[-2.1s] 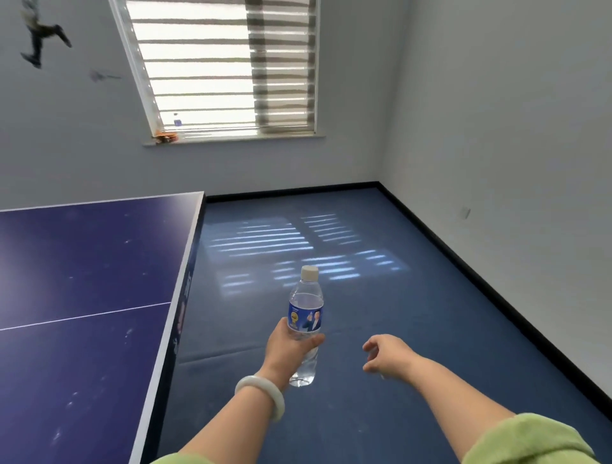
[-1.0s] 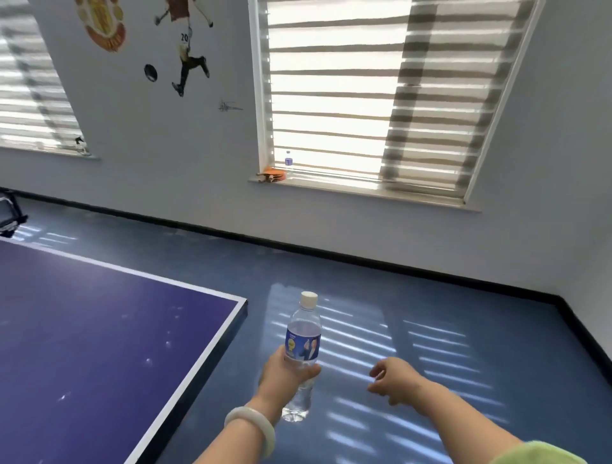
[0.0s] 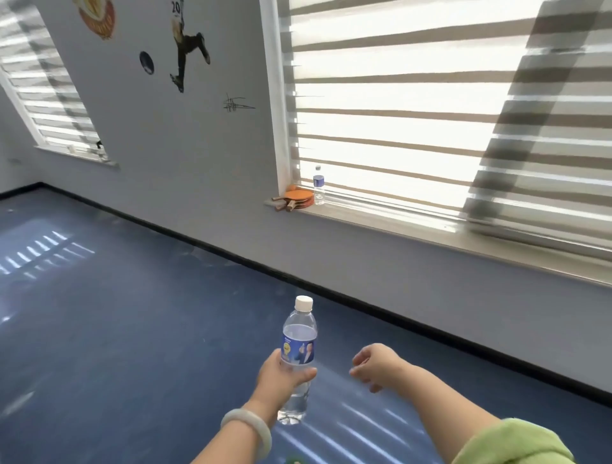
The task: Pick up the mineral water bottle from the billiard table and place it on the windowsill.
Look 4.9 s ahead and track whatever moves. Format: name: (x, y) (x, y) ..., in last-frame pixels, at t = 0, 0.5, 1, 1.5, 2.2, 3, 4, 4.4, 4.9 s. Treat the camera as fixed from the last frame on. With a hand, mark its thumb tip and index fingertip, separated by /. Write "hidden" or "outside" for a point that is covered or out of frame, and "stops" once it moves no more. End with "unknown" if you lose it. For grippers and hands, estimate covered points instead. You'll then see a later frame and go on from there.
clear water bottle with blue label: (297, 361) (306, 207) (318, 166) (311, 161) (324, 173) (325, 178) (320, 160) (320, 160) hidden
left hand: (315, 375)/(302, 360) (319, 241)/(310, 236) (328, 196)/(319, 194) (321, 188)/(317, 186) (311, 199)/(306, 198) (315, 199)/(310, 197) (302, 195)/(298, 194) (253, 183)/(247, 183) (178, 187)/(170, 188)
right hand: (350, 373)/(353, 366) (330, 249)/(331, 245) (324, 209)/(322, 205) (310, 195)/(312, 189) (323, 199)/(330, 194) (324, 203)/(332, 202) (307, 197)/(307, 197) (269, 181)/(266, 181) (200, 179)/(194, 178)

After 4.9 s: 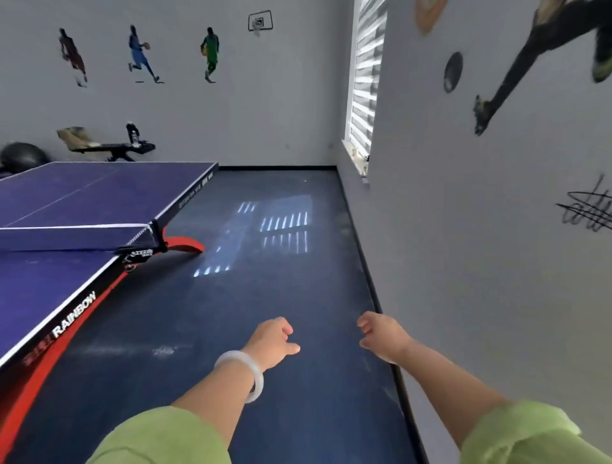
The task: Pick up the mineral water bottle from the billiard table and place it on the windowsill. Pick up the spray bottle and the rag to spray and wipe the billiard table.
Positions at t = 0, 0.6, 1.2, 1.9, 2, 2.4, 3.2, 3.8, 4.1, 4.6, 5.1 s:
clear spray bottle with black trigger: hidden (368, 166) (368, 166) (368, 166) (368, 166) (368, 166) (368, 166) (368, 166) (368, 166) (365, 164) (345, 158)
gray cleaning rag: hidden hidden hidden (367, 174) (367, 174) (367, 174) (367, 174) (365, 175) (363, 177) (360, 176) (350, 163)
left hand: (296, 346)/(290, 333) (300, 252)/(296, 248) (288, 197)/(285, 196) (309, 163)/(308, 163) (311, 160)/(310, 159) (324, 155)/(323, 155) (345, 159)/(346, 159) (355, 167)/(356, 167) (366, 166)/(370, 164) (367, 163)/(367, 164) (349, 157)/(347, 156)
right hand: (365, 342)/(360, 327) (339, 251)/(338, 248) (319, 196)/(318, 195) (329, 162)/(331, 164) (331, 160)/(333, 161) (340, 157)/(341, 157) (361, 166)/(364, 168) (364, 175)/(371, 175) (364, 176)/(369, 178) (361, 176)/(365, 175) (351, 164)/(354, 162)

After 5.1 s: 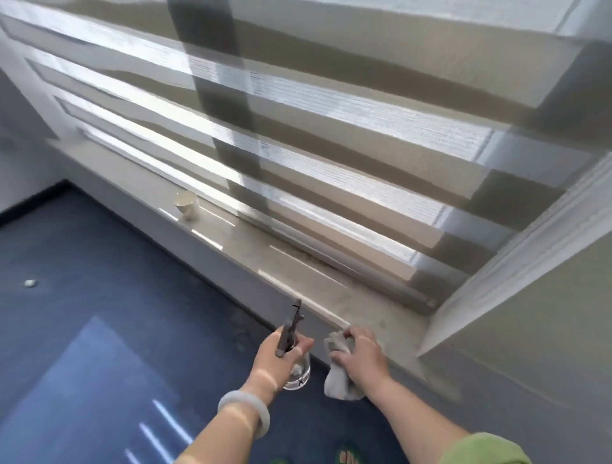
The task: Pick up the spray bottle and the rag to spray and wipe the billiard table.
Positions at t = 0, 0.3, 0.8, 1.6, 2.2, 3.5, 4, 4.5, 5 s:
clear spray bottle with black trigger: (293, 354) (216, 445) outside hidden hidden hidden hidden hidden hidden
gray cleaning rag: (340, 368) (285, 389) outside hidden hidden hidden hidden hidden hidden
left hand: (310, 346)/(301, 349) (238, 420)/(223, 446) outside unknown
right hand: (330, 355)/(338, 341) (271, 382)/(274, 362) outside unknown

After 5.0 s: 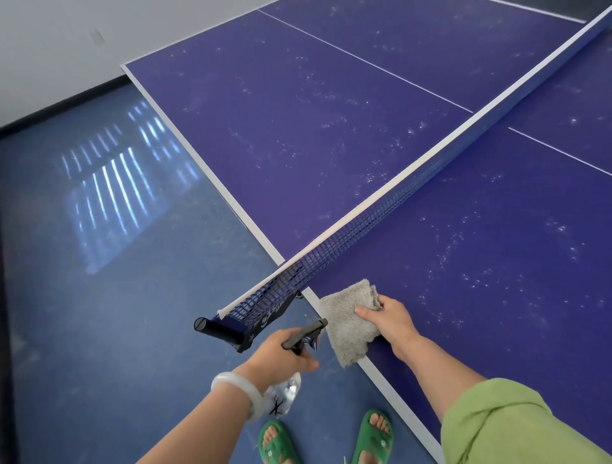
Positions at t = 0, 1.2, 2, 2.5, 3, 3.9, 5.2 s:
clear spray bottle with black trigger: (290, 371) (307, 365) (291, 362) (288, 355) (282, 365) (278, 359) (330, 266)
gray cleaning rag: (350, 321) (352, 319) (350, 319) (373, 263) (360, 321) (350, 278) (398, 291)
left hand: (315, 364)/(318, 347) (337, 357)/(337, 341) (318, 344)/(311, 335) (315, 337)/(310, 326) (306, 345)/(302, 323) (300, 342)/(296, 326) (344, 287)/(329, 249)
right hand: (354, 310)/(355, 302) (355, 310)/(356, 303) (357, 308)/(357, 303) (373, 252)/(375, 251) (343, 332)/(344, 310) (336, 287)/(335, 260) (374, 285)/(388, 262)

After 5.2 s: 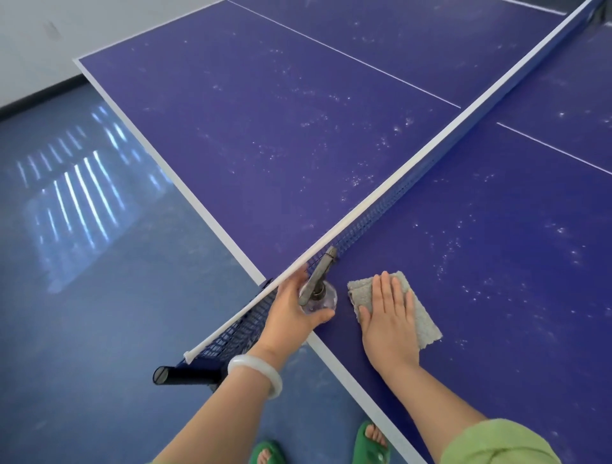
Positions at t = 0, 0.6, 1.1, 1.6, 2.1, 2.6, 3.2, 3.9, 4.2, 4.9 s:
gray cleaning rag: (394, 310) (414, 392) (475, 436) (496, 382) (510, 358) (525, 309) (506, 345) (448, 393) (538, 463) (513, 454)
left hand: (334, 311)/(315, 268) (361, 364)/(359, 339) (386, 331)/(374, 300) (384, 334)/(371, 303) (384, 334)/(371, 305) (383, 334)/(370, 303) (384, 334)/(370, 303) (383, 334)/(372, 300) (382, 334)/(371, 301) (412, 345)/(407, 312)
right hand: (368, 305)/(382, 276) (383, 373)/(407, 353) (444, 405)/(475, 389) (468, 355)/(492, 342) (481, 336)/(507, 321) (501, 291)/(529, 279) (483, 325)/(517, 311) (419, 387)/(436, 357) (510, 426)/(554, 423) (482, 435)/(508, 407)

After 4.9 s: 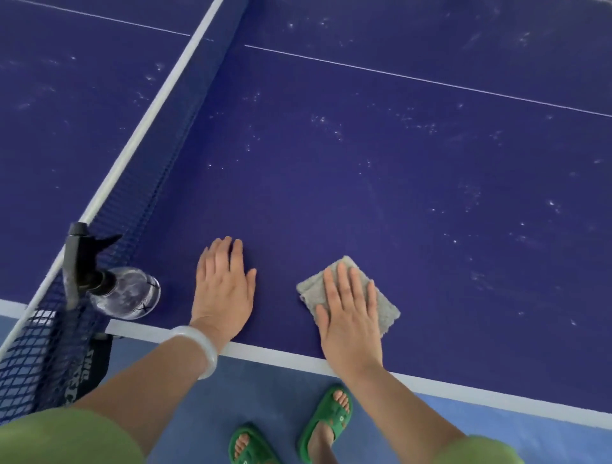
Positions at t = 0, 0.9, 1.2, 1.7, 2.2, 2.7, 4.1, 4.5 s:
gray cleaning rag: (348, 299) (460, 243) (359, 217) (374, 237) (411, 271) (452, 325) (513, 335) (510, 321)
left hand: (248, 273)/(232, 247) (314, 247)/(285, 230) (314, 247)/(285, 229) (314, 247)/(285, 229) (313, 250)/(286, 229) (313, 251)/(286, 230) (430, 277)/(407, 250) (437, 276)/(406, 249)
right hand: (325, 302)/(334, 270) (440, 234)/(459, 216) (344, 224)/(341, 199) (355, 237)/(363, 212) (392, 259)/(414, 239) (434, 304)/(458, 295) (495, 339)/(492, 306) (487, 317)/(496, 289)

